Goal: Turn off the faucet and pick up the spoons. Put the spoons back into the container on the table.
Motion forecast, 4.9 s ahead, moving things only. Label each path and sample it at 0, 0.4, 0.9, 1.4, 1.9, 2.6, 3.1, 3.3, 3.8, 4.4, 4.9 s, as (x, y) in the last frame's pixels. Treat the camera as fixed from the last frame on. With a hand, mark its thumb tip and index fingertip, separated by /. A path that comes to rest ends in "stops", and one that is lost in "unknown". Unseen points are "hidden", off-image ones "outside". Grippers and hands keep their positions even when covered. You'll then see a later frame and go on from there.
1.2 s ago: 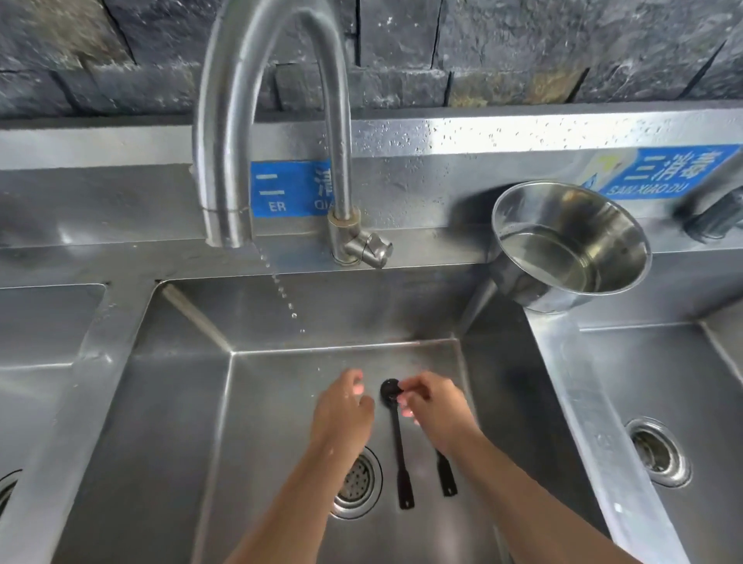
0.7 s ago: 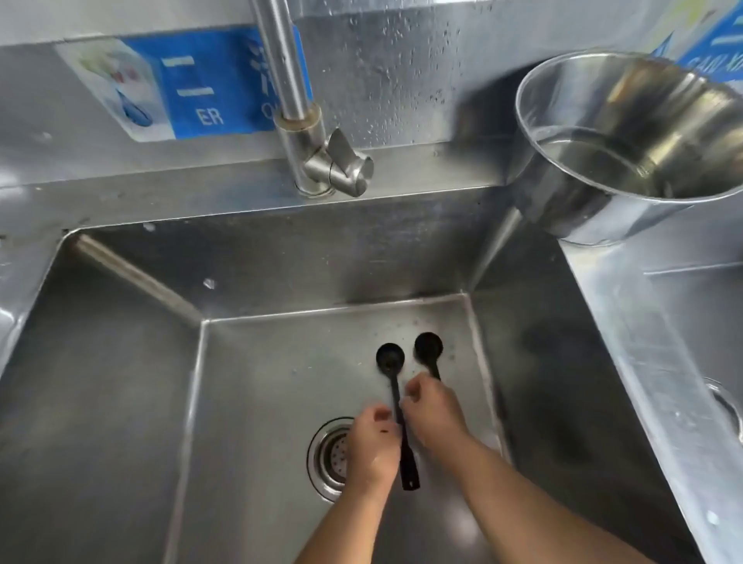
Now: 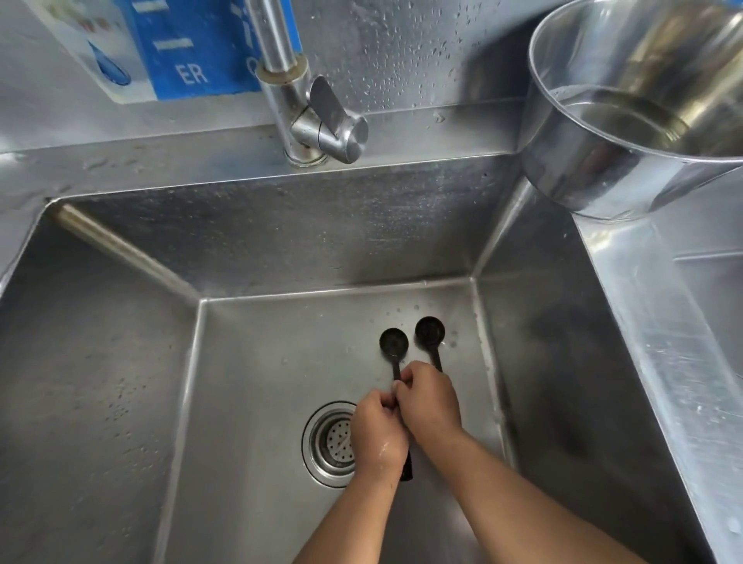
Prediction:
dark long-handled measuring spoon: (399, 401) (401, 401) (399, 405) (325, 458) hidden hidden hidden hidden hidden hidden hidden
dark long-handled measuring spoon: (440, 384) (442, 383) (431, 401) (515, 545) hidden hidden hidden hidden hidden hidden hidden
left hand: (392, 404)/(401, 410) (405, 407)/(405, 402) (400, 410)/(405, 400) (320, 475)/(324, 480) outside unknown
right hand: (400, 380)/(400, 385) (441, 370)/(440, 369) (430, 389)/(428, 393) (470, 457)/(470, 455) outside unknown

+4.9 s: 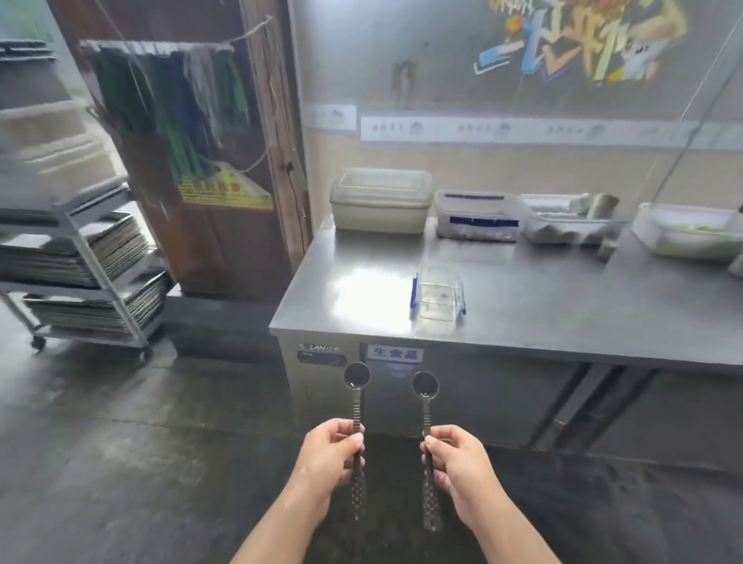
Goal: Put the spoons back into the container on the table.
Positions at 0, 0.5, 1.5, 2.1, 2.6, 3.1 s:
dark long-handled measuring spoon: (356, 440) (397, 351) (430, 283) (431, 290) stops
dark long-handled measuring spoon: (428, 449) (441, 364) (447, 289) stops
left hand: (358, 444)/(363, 437) (397, 349)/(403, 343) (432, 283)/(431, 281) (428, 285)/(427, 283) (423, 283)/(431, 284) (429, 289)/(434, 289)
right hand: (427, 446)/(425, 441) (440, 358)/(440, 356) (446, 288)/(445, 286) stops

